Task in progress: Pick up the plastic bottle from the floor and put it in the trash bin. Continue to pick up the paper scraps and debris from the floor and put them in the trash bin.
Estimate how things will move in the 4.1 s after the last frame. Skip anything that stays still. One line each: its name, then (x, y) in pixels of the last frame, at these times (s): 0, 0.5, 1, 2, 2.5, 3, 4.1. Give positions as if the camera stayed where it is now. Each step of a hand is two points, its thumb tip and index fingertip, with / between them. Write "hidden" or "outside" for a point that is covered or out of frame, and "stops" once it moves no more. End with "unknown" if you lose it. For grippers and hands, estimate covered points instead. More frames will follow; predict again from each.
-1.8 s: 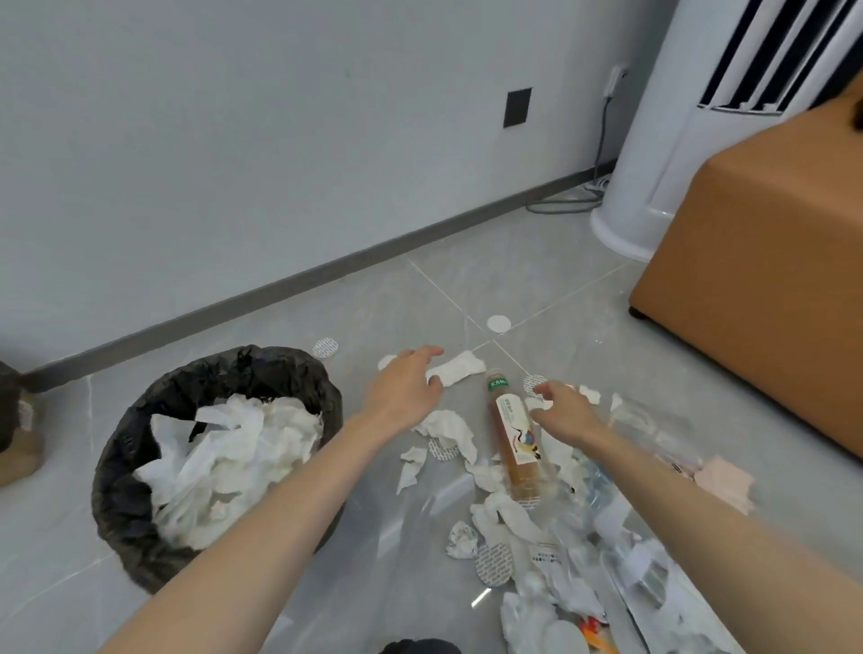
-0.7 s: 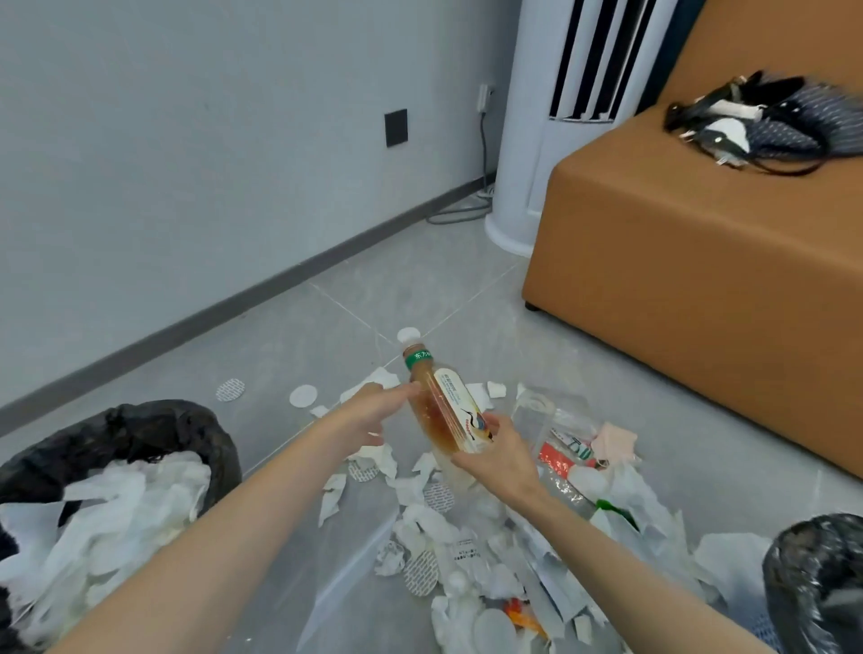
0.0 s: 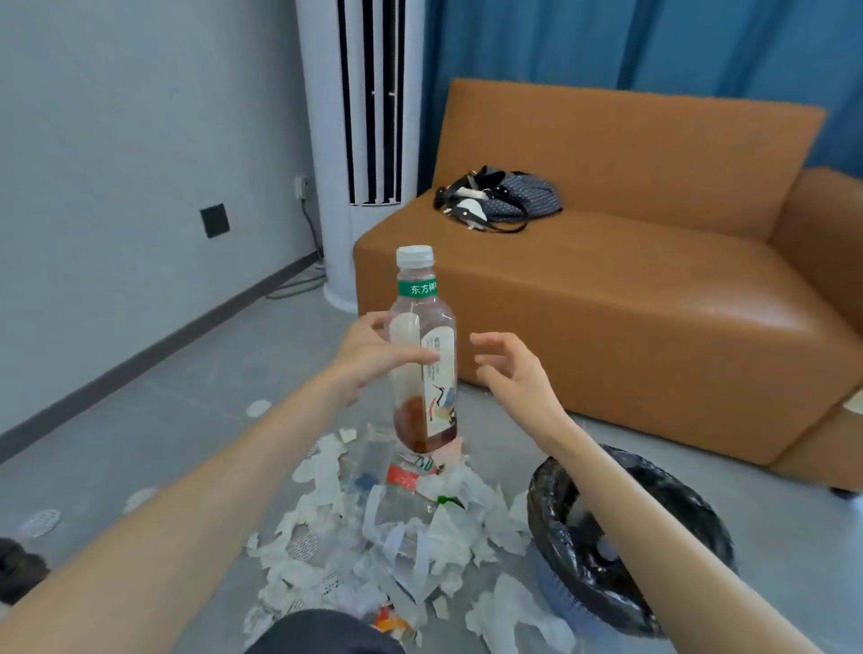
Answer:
plastic bottle with amber tea: (423, 357) (544, 412) (641, 497) (643, 541) (643, 559) stops
bunch of white paper packaging with green logo: hidden hidden hidden hidden hidden (373, 546) (411, 511)
left hand: (442, 354)/(400, 318) (561, 429)/(526, 354) (552, 463)/(548, 427) (515, 463)/(517, 437) (402, 437)/(405, 425) (341, 527)/(338, 509) (337, 641)/(353, 619)
right hand: (474, 369)/(469, 339) (567, 339)/(576, 313) (627, 436)/(636, 415) (635, 519)/(640, 501) (462, 514)/(459, 496) (380, 613)/(392, 541) (438, 528)/(417, 518)

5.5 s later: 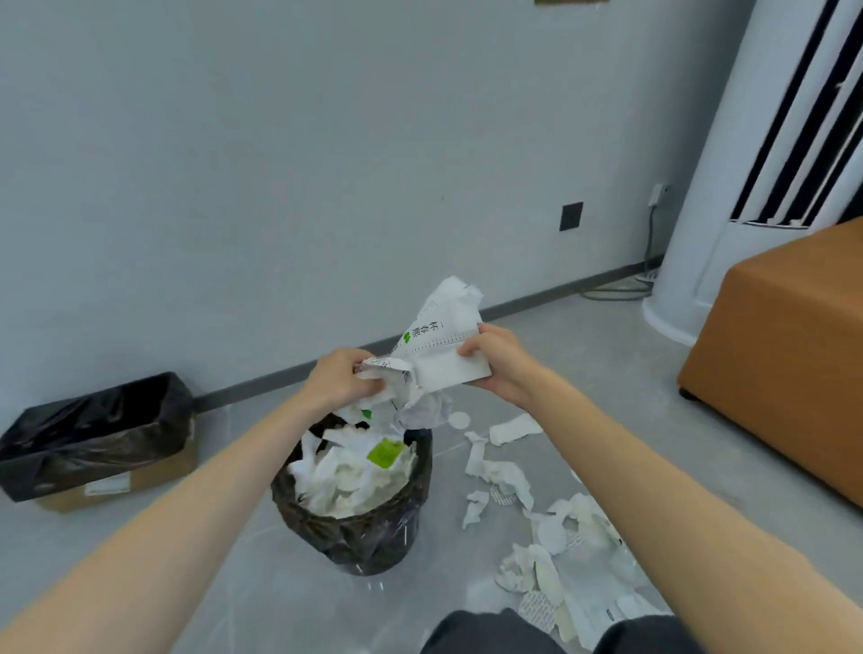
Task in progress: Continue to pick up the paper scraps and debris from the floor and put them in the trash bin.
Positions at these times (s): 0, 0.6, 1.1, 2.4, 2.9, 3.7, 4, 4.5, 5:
bunch of white paper packaging with green logo: (429, 351) (374, 427) (380, 466) (379, 454) (377, 464) (360, 455) stops
crumpled white printed wrapper bunch: hidden hidden hidden hidden (602, 596) (601, 579) (603, 599) (603, 603) (622, 567)
paper scrap with patterned round seal: hidden hidden hidden hidden hidden (544, 592) (546, 596) (544, 591) (553, 526)
left hand: (380, 382)/(376, 383) (346, 438)/(345, 403) (355, 463)/(373, 432) (375, 466)/(373, 418) (413, 413)/(412, 382) (548, 543)/(548, 509) (534, 621)/(553, 559) (524, 589)/(528, 584) (536, 533)/(537, 534)
right hand: (462, 356)/(450, 334) (392, 441)/(379, 432) (422, 445)/(407, 445) (443, 428)/(425, 418) (502, 417)/(485, 405) (623, 583)/(620, 562) (610, 638)/(632, 597) (612, 642)/(639, 606) (646, 587)/(668, 571)

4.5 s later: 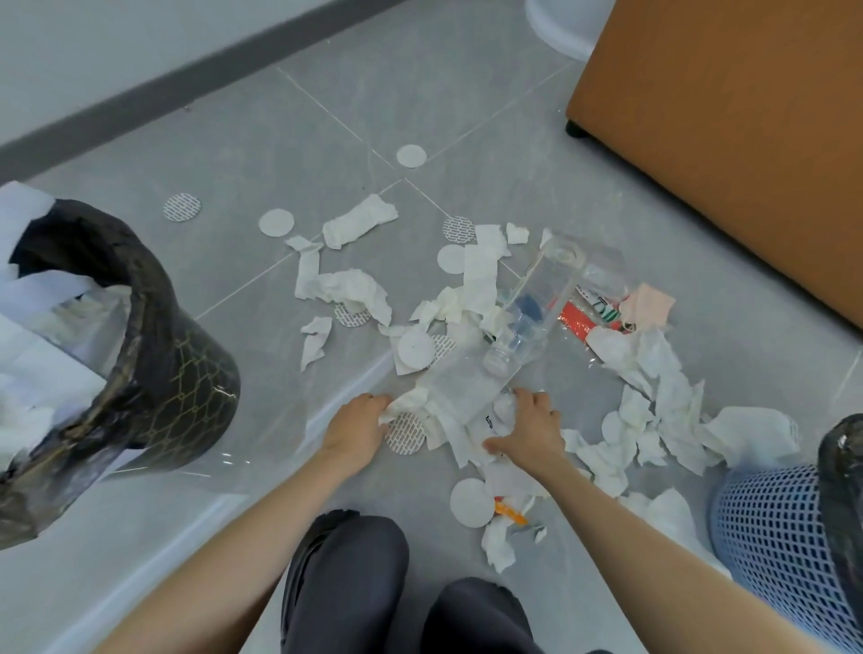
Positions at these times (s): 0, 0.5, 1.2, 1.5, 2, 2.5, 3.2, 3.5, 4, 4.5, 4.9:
black gold-patterned trash bin with liner: (97, 364) (97, 364) (97, 364) (97, 364) (97, 364) (97, 364) (73, 368) (63, 367) (48, 368) (47, 380) (47, 380)
crumpled white printed wrapper bunch: (475, 411) (493, 386) (49, 76) outside outside outside (130, 333) (154, 336) (159, 337) (87, 310) (41, 303)
paper scrap with patterned round seal: (407, 422) (402, 363) outside outside outside hidden hidden hidden hidden hidden hidden
left hand: (386, 420)/(392, 411) (385, 368)/(388, 368) outside outside outside (63, 401)/(15, 297) (137, 401)/(142, 313) (159, 398)/(164, 329) (155, 394)/(158, 333) (95, 380)/(83, 323) (21, 305)/(52, 236)
right hand: (486, 441)/(513, 395) (522, 391)/(546, 361) (213, 156)/(311, 189) outside (7, 311)/outside (91, 327)/(86, 342) (148, 313)/(133, 263) (150, 306)/(116, 247) (144, 305)/(107, 247) (159, 267)/(144, 232) (249, 240)/(231, 208)

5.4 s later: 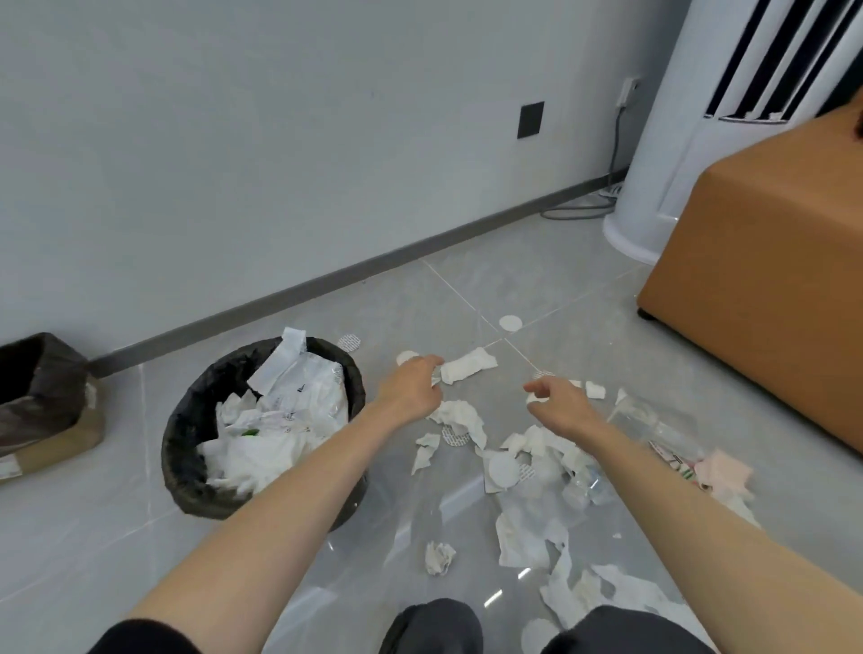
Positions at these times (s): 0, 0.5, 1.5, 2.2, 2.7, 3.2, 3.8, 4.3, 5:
curved crumpled white tissue bunch: (460, 419) (460, 419) (463, 451) (455, 361) (282, 317) (226, 390) (223, 402) (244, 420) hidden
bunch of thin white paper and round seal: (512, 465) (512, 463) (527, 459) (523, 369) (369, 306) (304, 362) (285, 403) (304, 417) (288, 418)
left hand: (433, 386)/(438, 358) (446, 453)/(446, 412) (453, 466)/(453, 457) (429, 362)/(434, 379) (251, 329)/(258, 353) (221, 437)/(238, 401) (265, 460)/(252, 408) (299, 460)/(279, 421) (241, 431)/(245, 402)
right hand: (534, 407)/(524, 387) (507, 492)/(498, 449) (526, 453)/(524, 454) (527, 350)/(522, 343) (377, 279)/(374, 270) (307, 351)/(313, 336) (306, 415)/(300, 370) (339, 425)/(322, 410) (354, 426)/(349, 420)

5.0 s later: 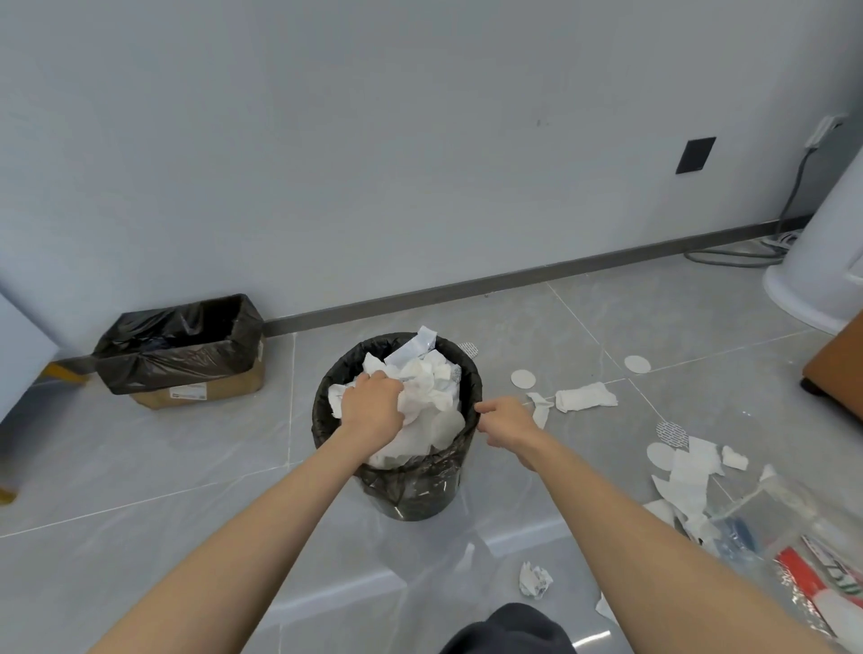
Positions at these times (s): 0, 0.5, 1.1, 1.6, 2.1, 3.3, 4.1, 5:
black gold-patterned trash bin with liner: (398, 425) (358, 427) (353, 434) stops
bunch of thin white paper and round seal: (429, 405) (394, 398) hidden hidden hidden hidden hidden hidden
patterned round seal: (468, 351) (468, 351) (468, 351) (469, 347) (485, 367) (562, 487) (551, 491) (582, 414)
white round disc: (523, 379) (523, 379) (523, 379) (523, 375) (525, 406) (567, 494) (554, 497) (579, 411)
long white tissue piece: (585, 396) (585, 396) (585, 396) (585, 396) (585, 396) (587, 400) (580, 429) (659, 429)
narrow white paper strip: (541, 410) (541, 410) (541, 410) (541, 410) hidden (601, 431) (592, 458) hidden
white round disc: (661, 456) (661, 456) (661, 456) (661, 456) (661, 456) (661, 456) (661, 456) (641, 469)
left hand: (394, 406)/(398, 382) (361, 385)/(374, 356) (483, 372)/(480, 354) (479, 367)/(469, 348) (486, 379)/(485, 362) (563, 493)/(559, 475) (556, 496)/(546, 477) (589, 413)/(579, 409)
right hand: (490, 426)/(481, 420) (464, 423)/(457, 404) (543, 398)/(538, 389) (528, 392)/(520, 375) (536, 414)/(528, 405) (601, 421)/(601, 393) (593, 442)/(592, 440) (648, 433)/(651, 428)

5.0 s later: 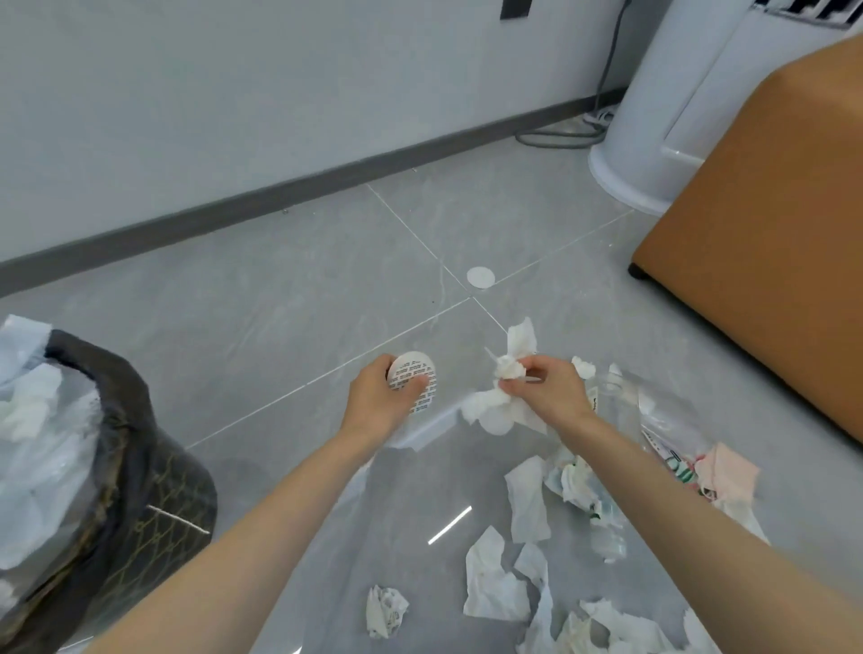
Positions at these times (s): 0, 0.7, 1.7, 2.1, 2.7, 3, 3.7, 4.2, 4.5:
patterned round seal: (413, 382) outside outside outside outside hidden hidden hidden hidden
long white tissue piece: (512, 367) (0, 295) (10, 452) (18, 441) hidden hidden hidden hidden hidden
small crumpled paper ball: (386, 611) (386, 611) (386, 611) (386, 611) (386, 611) (388, 614) (372, 573) (420, 557) (518, 590)
torn white tissue piece: (492, 580) (492, 580) (492, 580) (492, 580) (492, 580) (487, 574) (504, 519) (501, 524) (565, 500)
left hand: (424, 374)/(411, 371) outside (49, 525)/(42, 450) (2, 479)/(41, 457) (344, 467)/(356, 425) (399, 606)/(415, 547) (373, 589)/(388, 565) (433, 576)/(437, 565) (531, 604)/(545, 578)
right hand: (500, 380)/(503, 372) outside (148, 450)/(128, 414) (185, 437)/(167, 410) (508, 501)/(489, 479) (505, 605)/(483, 561) (517, 532)/(519, 519) (538, 540)/(535, 554) (587, 536)/(590, 518)

